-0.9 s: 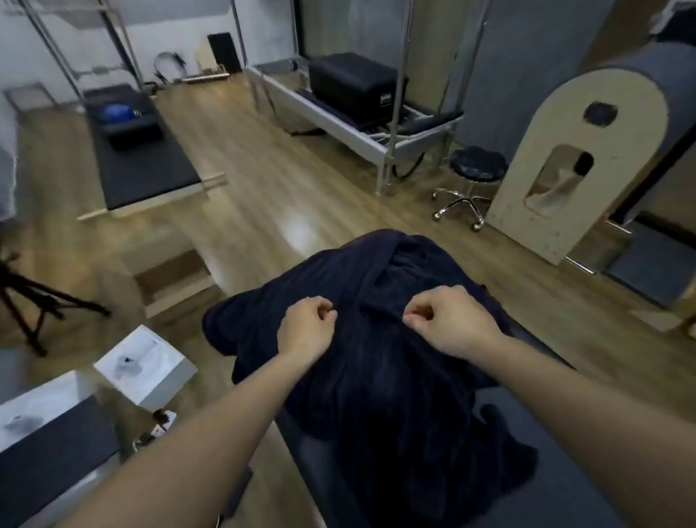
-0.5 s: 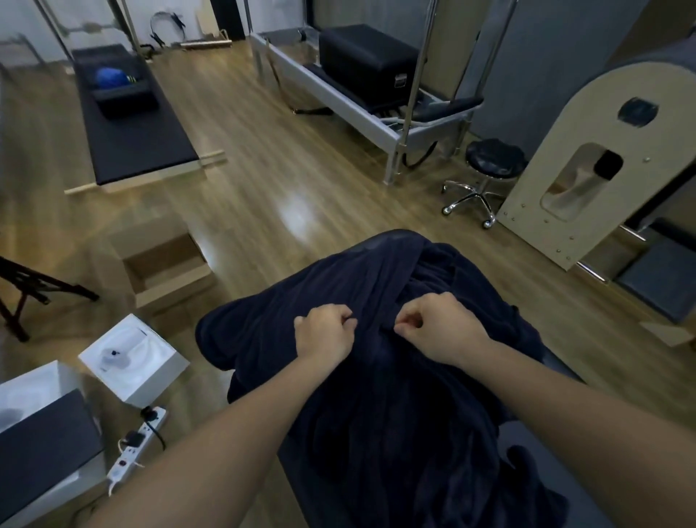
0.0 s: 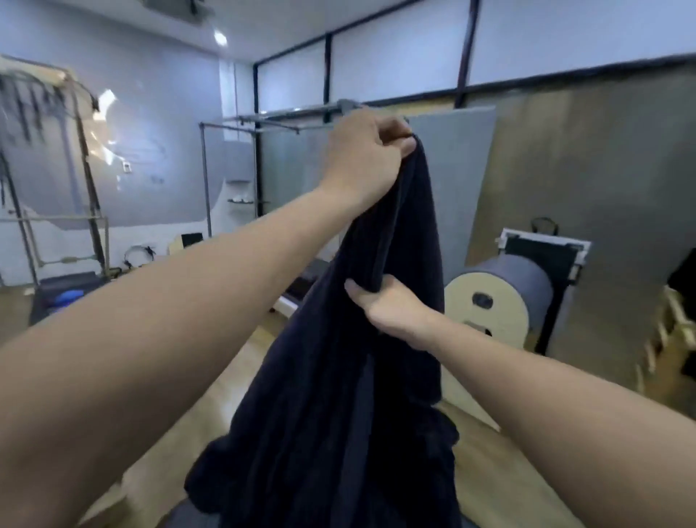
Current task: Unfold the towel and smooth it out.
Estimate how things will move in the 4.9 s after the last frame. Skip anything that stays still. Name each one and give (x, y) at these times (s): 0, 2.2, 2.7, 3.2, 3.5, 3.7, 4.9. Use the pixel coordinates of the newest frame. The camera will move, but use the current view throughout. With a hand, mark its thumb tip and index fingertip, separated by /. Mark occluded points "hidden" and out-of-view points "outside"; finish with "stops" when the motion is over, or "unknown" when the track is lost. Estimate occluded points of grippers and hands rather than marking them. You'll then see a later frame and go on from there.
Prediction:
dark navy towel with white logo: (348, 370) outside hidden hidden hidden hidden hidden
left hand: (410, 147)/(414, 152) outside unknown

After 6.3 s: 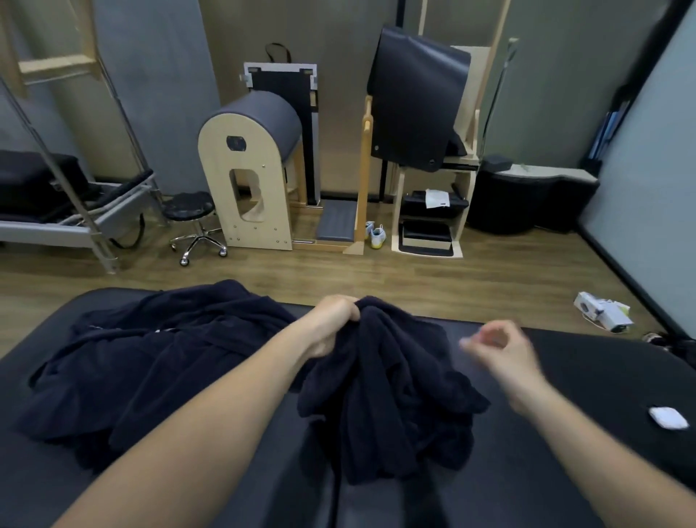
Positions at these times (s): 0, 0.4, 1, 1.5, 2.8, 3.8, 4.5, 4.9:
dark navy towel with white logo: (391, 386) (415, 358) (395, 349) (414, 356) (441, 381) (417, 367) (392, 388) (390, 382)
left hand: (350, 327)/(379, 320) (383, 375)/(388, 373) (352, 268)/(361, 252) (346, 262)/(353, 248) (457, 428)/(453, 424) (376, 402)/(381, 401) (323, 400)/(334, 398) unknown
right hand: (455, 345)/(477, 336) (461, 321)/(454, 312) (495, 321)/(487, 323) (474, 293)/(475, 292) (522, 377)/(497, 388) (380, 414)/(359, 424) (448, 399)/(455, 397) unknown

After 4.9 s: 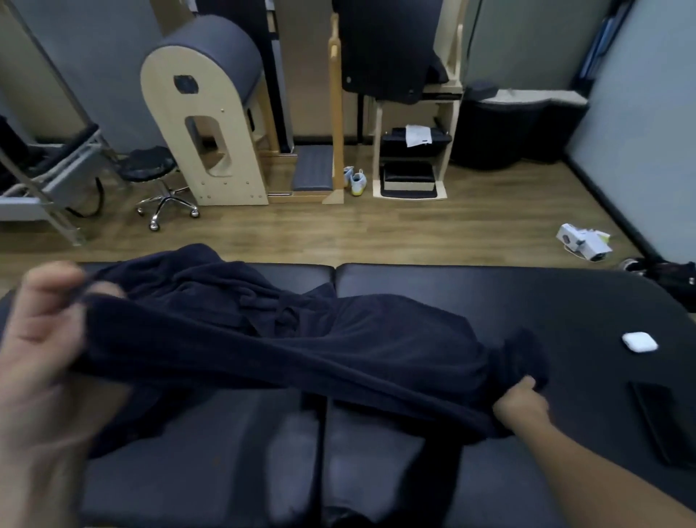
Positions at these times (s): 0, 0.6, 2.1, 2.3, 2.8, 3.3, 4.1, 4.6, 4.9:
dark navy towel with white logo: (360, 340) (358, 331) (485, 228) (474, 269) (429, 320) (441, 344) (402, 351) (306, 350) (340, 294)

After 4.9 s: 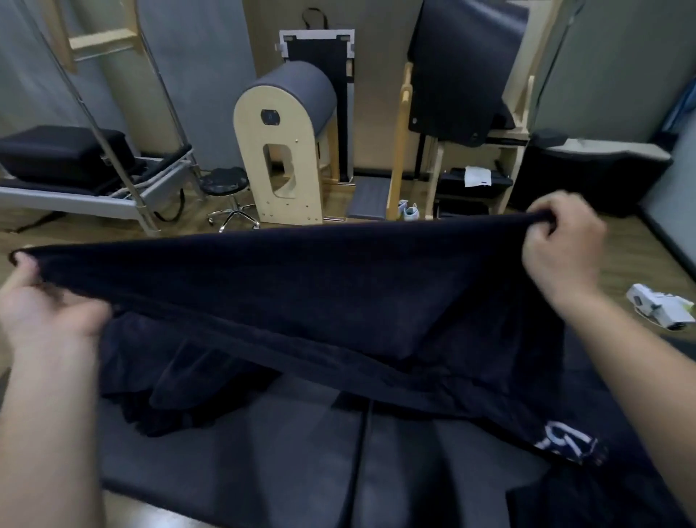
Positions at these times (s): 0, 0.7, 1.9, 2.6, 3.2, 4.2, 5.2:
dark navy towel with white logo: (402, 321) (516, 403) (507, 407) (548, 410) (586, 428) (533, 403) (549, 440)
right hand: (546, 232)/(530, 220) (422, 423)/(429, 413) (439, 378)/(432, 368) (474, 388)/(460, 377) outside (611, 317)/(630, 341) (442, 387)/(440, 380)

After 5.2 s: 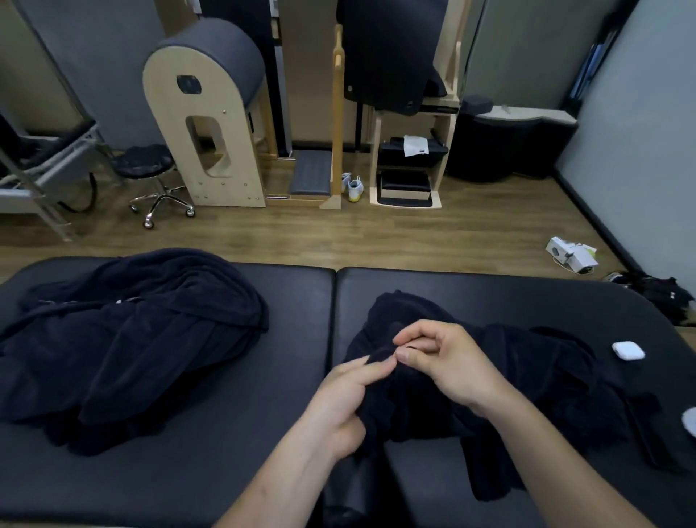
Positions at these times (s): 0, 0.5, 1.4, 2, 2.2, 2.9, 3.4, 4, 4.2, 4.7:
dark navy towel with white logo: (495, 386) (494, 390) (461, 380) (455, 89) (460, 34) outside outside outside outside outside
left hand: (396, 367)/(408, 361) (391, 364)/(387, 341) (381, 295)/(367, 282) (398, 157)/(411, 150) (295, 131)/(307, 139) unknown
right hand: (397, 354)/(394, 347) (397, 347)/(387, 310) (360, 291)/(352, 281) outside unknown

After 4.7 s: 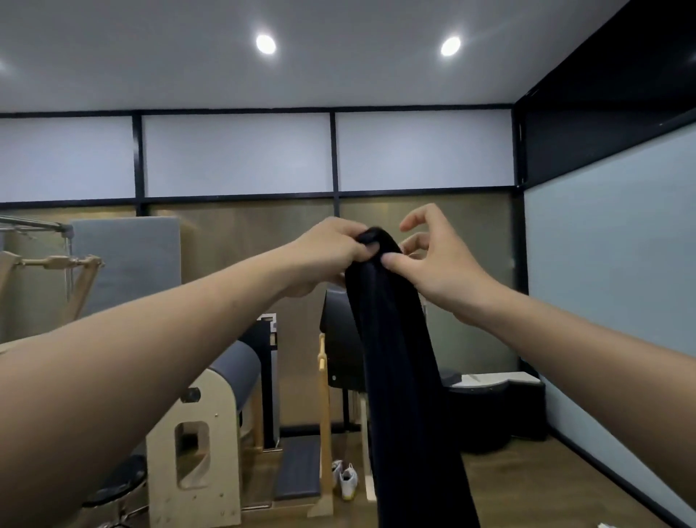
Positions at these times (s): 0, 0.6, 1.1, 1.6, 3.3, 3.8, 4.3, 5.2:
dark navy towel with white logo: (411, 397) (336, 396) (281, 396) (253, 443) (292, 354) (288, 394) (283, 445) (301, 398)
left hand: (374, 251)/(386, 259) (381, 201)/(362, 222) (214, 116)/(216, 137) (144, 184)/(159, 191) unknown
right hand: (383, 256)/(399, 233) (355, 311)/(375, 293) (367, 477)/(365, 477) (385, 292)/(382, 292) (462, 277)/(447, 277) unknown

